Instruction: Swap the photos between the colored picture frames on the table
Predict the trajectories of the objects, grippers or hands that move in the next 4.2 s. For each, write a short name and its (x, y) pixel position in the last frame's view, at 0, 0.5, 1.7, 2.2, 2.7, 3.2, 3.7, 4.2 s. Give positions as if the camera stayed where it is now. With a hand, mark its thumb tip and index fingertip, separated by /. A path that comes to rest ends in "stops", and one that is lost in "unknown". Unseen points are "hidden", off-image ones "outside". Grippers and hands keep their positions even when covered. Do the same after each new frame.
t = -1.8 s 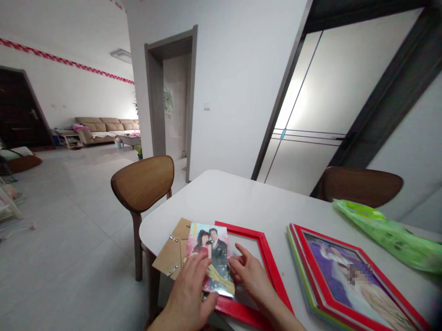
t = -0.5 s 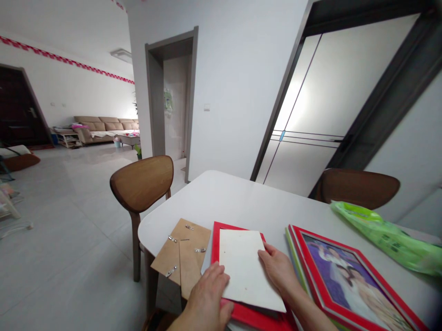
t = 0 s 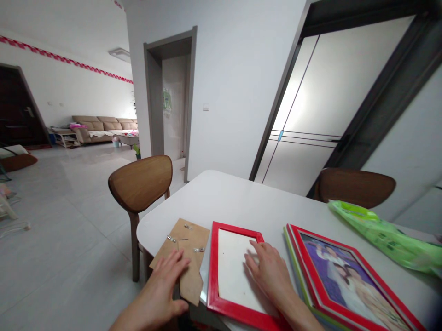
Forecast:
brown frame backing board: (182, 253) (193, 249) (244, 263) (241, 261) (241, 262) (238, 263) stops
left hand: (180, 302)/(190, 262) (176, 276)/(181, 256) (240, 318)/(239, 294) (233, 316)/(232, 296) (231, 316)/(230, 297) (230, 314)/(229, 292) (229, 316)/(224, 296) (227, 312)/(223, 297)
right hand: (249, 254)/(249, 243) (202, 279)/(198, 252) (259, 262)/(254, 257) (251, 294)/(240, 278) (247, 321)/(234, 289) (249, 322)/(235, 297) (225, 262)/(215, 249) (223, 258)/(216, 258)

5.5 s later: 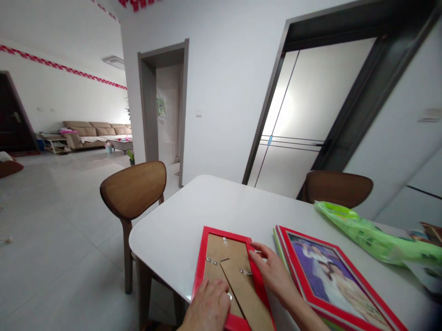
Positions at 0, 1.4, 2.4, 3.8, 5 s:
couple portrait photo: hidden (339, 276) (227, 206) (224, 206) hidden
red picture frame: (230, 278) (343, 278) (227, 208) (225, 208) (234, 294)
brown frame backing board: (230, 276) hidden hidden hidden (234, 292)
red frame with purple wedding photo: (328, 275) (343, 292) (227, 216) (217, 206) (217, 206)
green picture frame: (322, 284) (342, 299) (227, 222) stops
left hand: outside/(233, 308) (323, 295)/(307, 265) (205, 209)/(199, 204) (222, 224)/(223, 236) outside
right hand: (253, 248)/(249, 243) (392, 298)/(379, 291) (250, 212)/(252, 207) (223, 230)/(221, 222) (262, 288)/(258, 263)

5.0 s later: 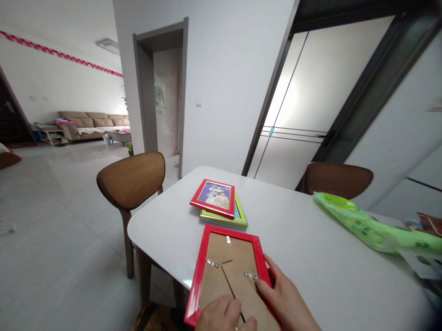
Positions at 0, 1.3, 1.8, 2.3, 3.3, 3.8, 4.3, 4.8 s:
couple portrait photo: hidden hidden hidden hidden hidden (229, 275) (232, 280) (244, 275)
red picture frame: (229, 280) (229, 278) (229, 277) (229, 277) (229, 280) (229, 280) (232, 279) (244, 279)
brown frame backing board: (230, 279) (229, 276) (228, 276) (227, 274) (222, 265) (172, 249) (174, 249) (169, 248)
left hand: (249, 315)/(253, 318) outside/(230, 312) outside/(227, 312) outside/(219, 294) (209, 270)/(207, 253) (163, 242)/(164, 243) (168, 252)/(167, 234) (272, 330)/(264, 288)
right hand: (257, 274)/(254, 251) (211, 257)/(210, 261) (227, 248)/(222, 241) (236, 293)/(222, 281) (233, 277)/(225, 258) (256, 277)/(250, 264) (262, 273)/(262, 251) (270, 262)/(273, 242)

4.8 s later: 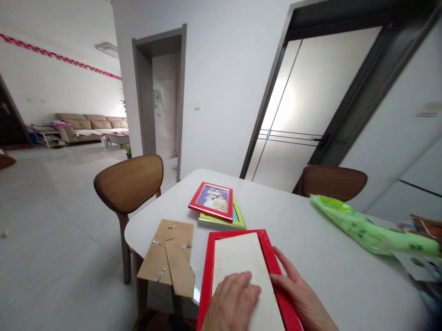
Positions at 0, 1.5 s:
couple portrait photo: (243, 280) (200, 271)
left hand: outside/(263, 294) (189, 316)/(204, 279)
right hand: (269, 267)/(271, 247) (222, 265)/(226, 251)

